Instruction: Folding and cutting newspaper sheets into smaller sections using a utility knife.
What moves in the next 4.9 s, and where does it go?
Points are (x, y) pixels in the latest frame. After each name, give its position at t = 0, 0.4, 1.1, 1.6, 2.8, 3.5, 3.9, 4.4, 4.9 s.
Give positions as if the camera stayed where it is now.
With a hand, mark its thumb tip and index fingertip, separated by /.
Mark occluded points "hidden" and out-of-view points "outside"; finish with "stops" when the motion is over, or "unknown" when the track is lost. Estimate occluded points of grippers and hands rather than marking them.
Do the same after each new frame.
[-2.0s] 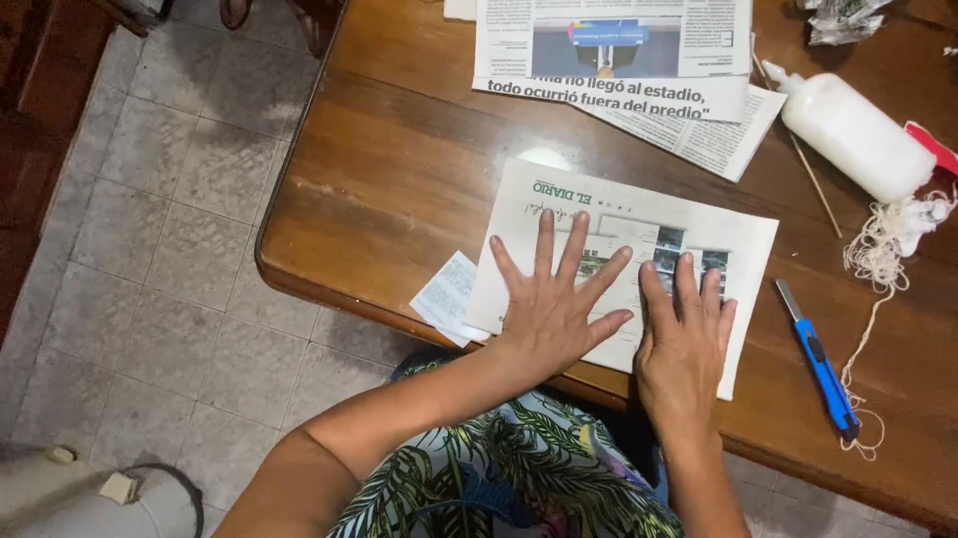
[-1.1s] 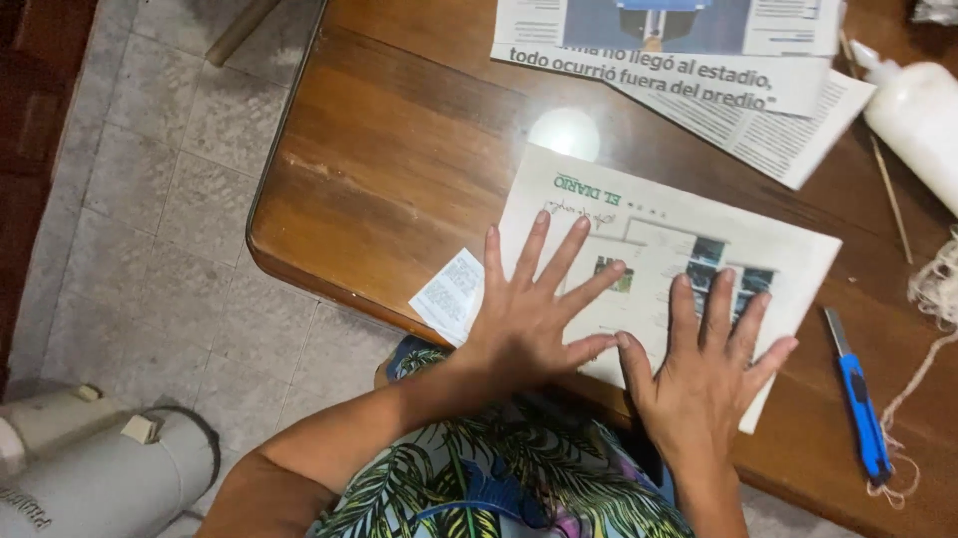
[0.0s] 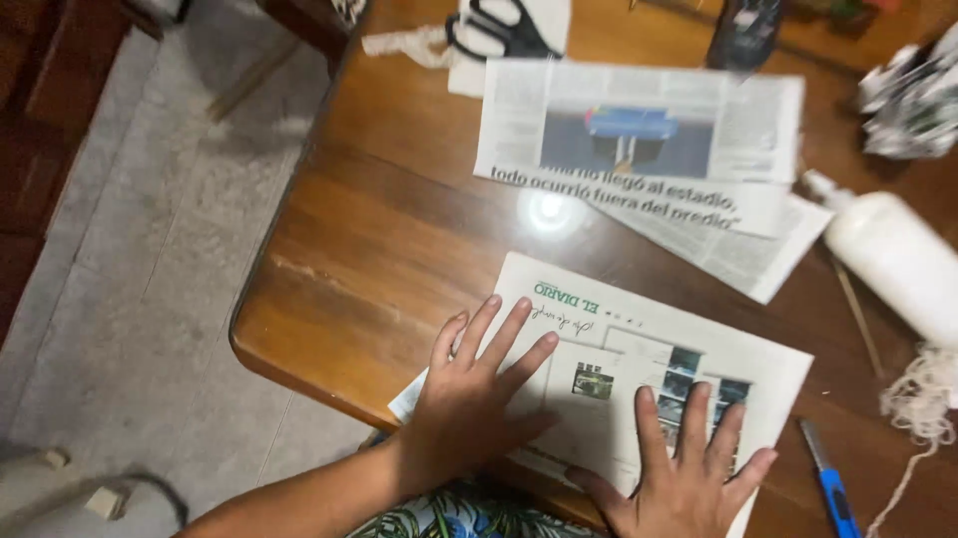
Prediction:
El Diario newspaper sheet: (636, 392) (623, 411) (630, 410) (622, 391) (624, 391) (621, 402) (611, 410) (592, 444) (520, 490)
left hand: (560, 414)/(550, 343) (555, 423)/(552, 344) (599, 521)/(624, 457) (600, 496)/(625, 446) (576, 485)/(580, 500) (434, 436)/(430, 434) outside outside outside
right hand: (581, 474)/(645, 395) (569, 496)/(644, 404) (623, 513)/(667, 426) outside/(789, 490) outside/(730, 504) outside/(733, 503) outside/(727, 517) outside outside

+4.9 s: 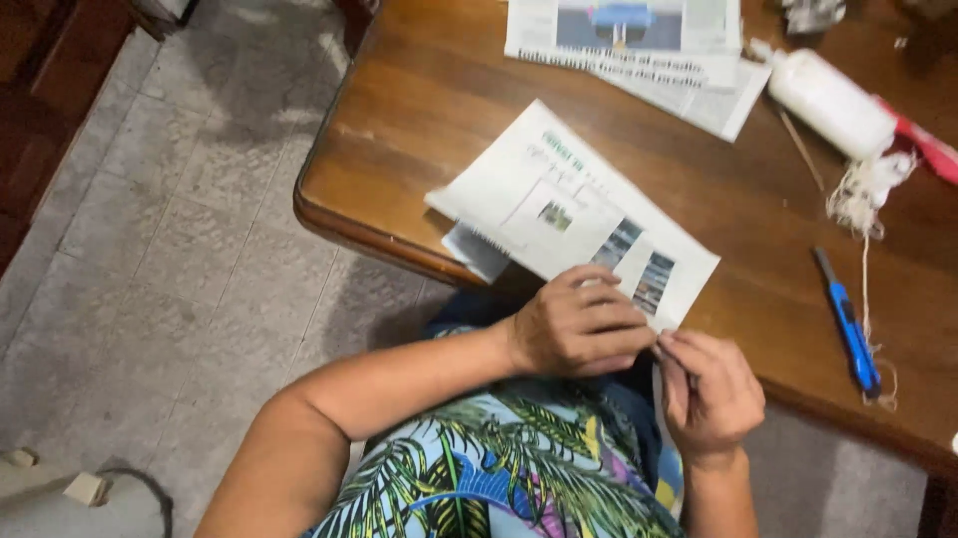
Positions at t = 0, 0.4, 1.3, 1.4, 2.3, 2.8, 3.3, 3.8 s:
El Diario newspaper sheet: (576, 221) (568, 191) (621, 182) (626, 182) (589, 176) (578, 185) (590, 165) (593, 166)
blue utility knife: (849, 326) (849, 326) (849, 326) (849, 326) (849, 326) (849, 326) (826, 291) (728, 327)
left hand: (644, 355)/(653, 335) (651, 319)/(651, 298) (521, 224)/(514, 210) (502, 209)/(493, 199) (676, 264)/(703, 250) (674, 277)/(713, 250) (683, 254)/(704, 246) (679, 282)/(699, 246)
right hand: (663, 345)/(666, 343) (649, 324)/(661, 312) (763, 282)/(753, 289) (769, 280)/(762, 287) (688, 293)/(687, 287) (698, 289)/(704, 285) (823, 284)/(840, 272) (725, 323)/(732, 298)

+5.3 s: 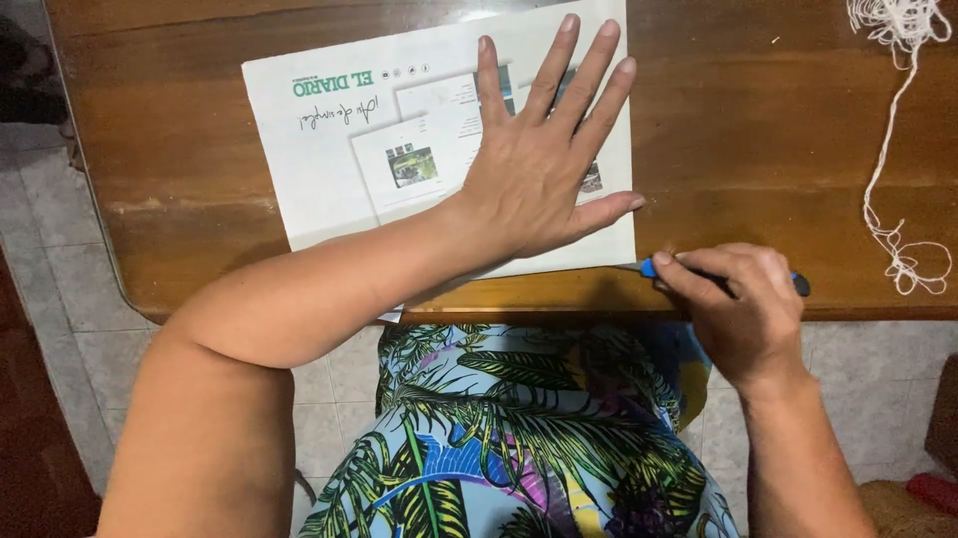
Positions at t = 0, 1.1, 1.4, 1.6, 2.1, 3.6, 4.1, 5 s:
El Diario newspaper sheet: (442, 149) (465, 149) (478, 145) (479, 131) (476, 146) (473, 146) (313, 148) (245, 109)
blue utility knife: (689, 273) (511, 284) (482, 284) (479, 281) (481, 278) (702, 160) (893, 68) outside
left hand: (650, 201)/(633, 62) (657, 194)/(632, 58) (663, 189)/(636, 57) (630, 182)/(643, 65) (446, 247)/(494, 216) (445, 257)/(487, 210) (250, 180)/(202, 51) (114, 91)/outside
right hand: (670, 258)/(654, 265) (515, 290)/(508, 280) (496, 293)/(481, 275) (498, 281)/(485, 270) (503, 278)/(498, 268) (711, 156)/(727, 144) (876, 82)/(887, 33) (888, 77)/(945, 22)

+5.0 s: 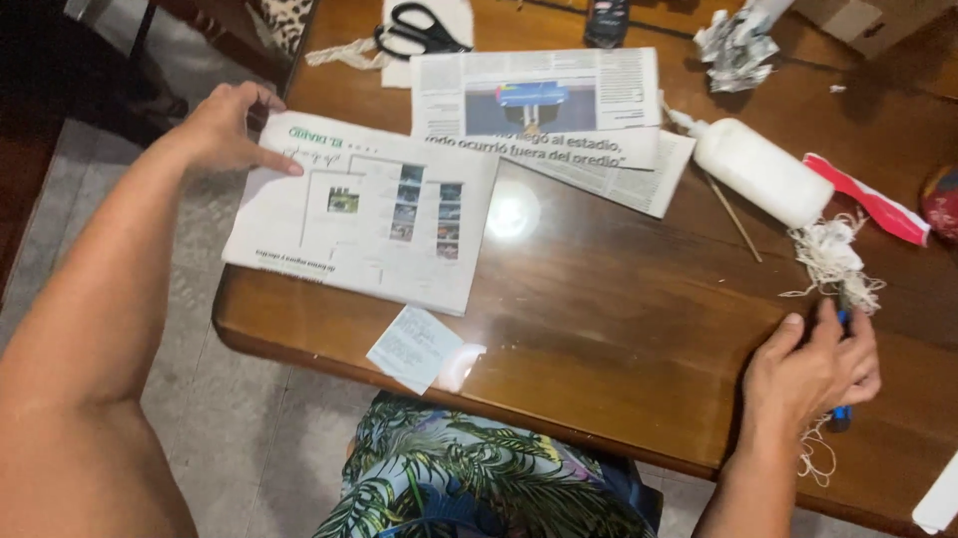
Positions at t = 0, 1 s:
blue utility knife: (841, 351) (829, 376)
left hand: (292, 174)/(278, 110) (203, 129)/(199, 122)
right hand: (795, 322)/(824, 301) (521, 291)/(552, 242)

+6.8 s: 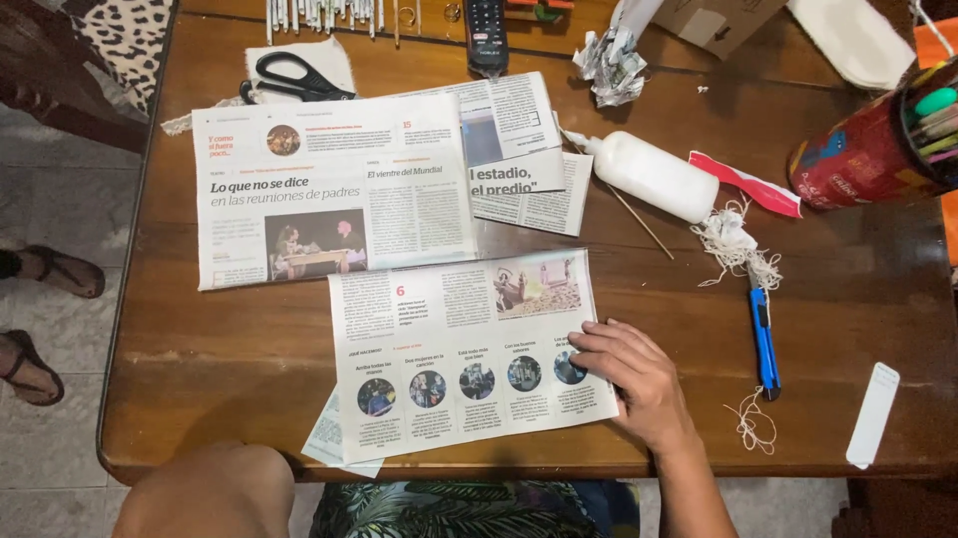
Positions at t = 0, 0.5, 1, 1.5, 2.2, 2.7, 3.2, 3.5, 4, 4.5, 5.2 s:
El Diario newspaper sheet: (472, 354) (475, 345) (473, 361) (476, 367) (482, 389) (483, 366) (488, 363) (497, 366) (502, 366) stops
right hand: (574, 383)/(572, 362) (592, 413)/(573, 361) (603, 380)/(595, 374) (592, 363)/(604, 366) (611, 407)/(596, 410) (620, 379)/(626, 388) (598, 347)/(602, 330) (595, 340)/(591, 323) (593, 334)/(586, 319) stops

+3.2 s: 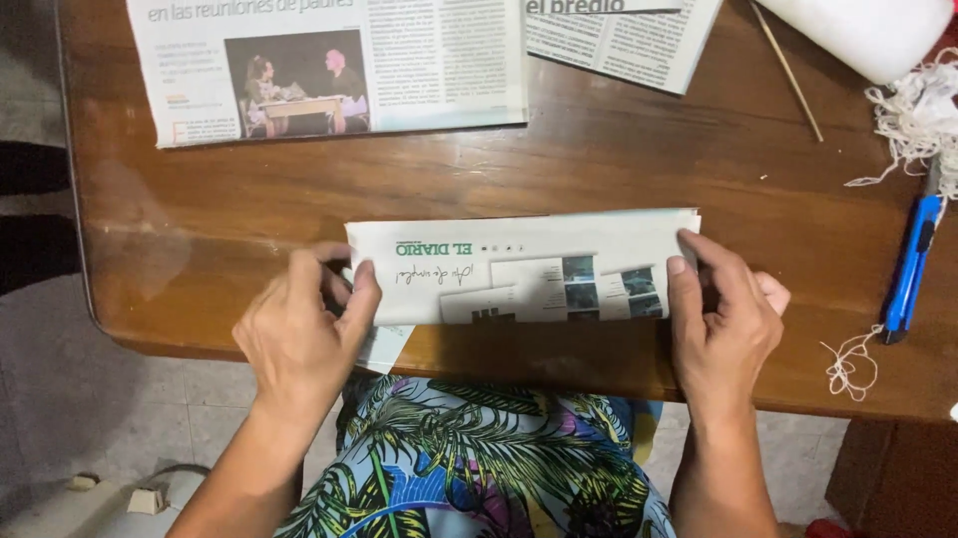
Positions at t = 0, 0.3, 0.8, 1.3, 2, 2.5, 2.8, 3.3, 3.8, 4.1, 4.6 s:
El Diario newspaper sheet: (524, 272) (535, 277) (541, 276) (545, 278) (551, 274) (552, 280) (514, 298) (520, 281) (511, 290) (516, 289) (529, 298)
left hand: (368, 266)/(346, 261) (495, 292)/(514, 255) (550, 298)/(552, 230) (546, 296)/(567, 235) (547, 293)/(565, 231) (557, 289)/(560, 235) (638, 244)/(669, 190) (717, 219)/(719, 214) (699, 213)/(680, 221) (696, 217)/(693, 221) (680, 227)/(724, 198)
right hand: (676, 263)/(686, 240) (674, 253)/(674, 230) (673, 244)/(668, 224) (677, 245)/(668, 223) (681, 241)/(677, 216) (677, 254)/(697, 208) (669, 259)/(699, 212) (672, 267)/(797, 218) (668, 264)/(791, 221) (670, 261)/(796, 221) (669, 253)/(800, 224)

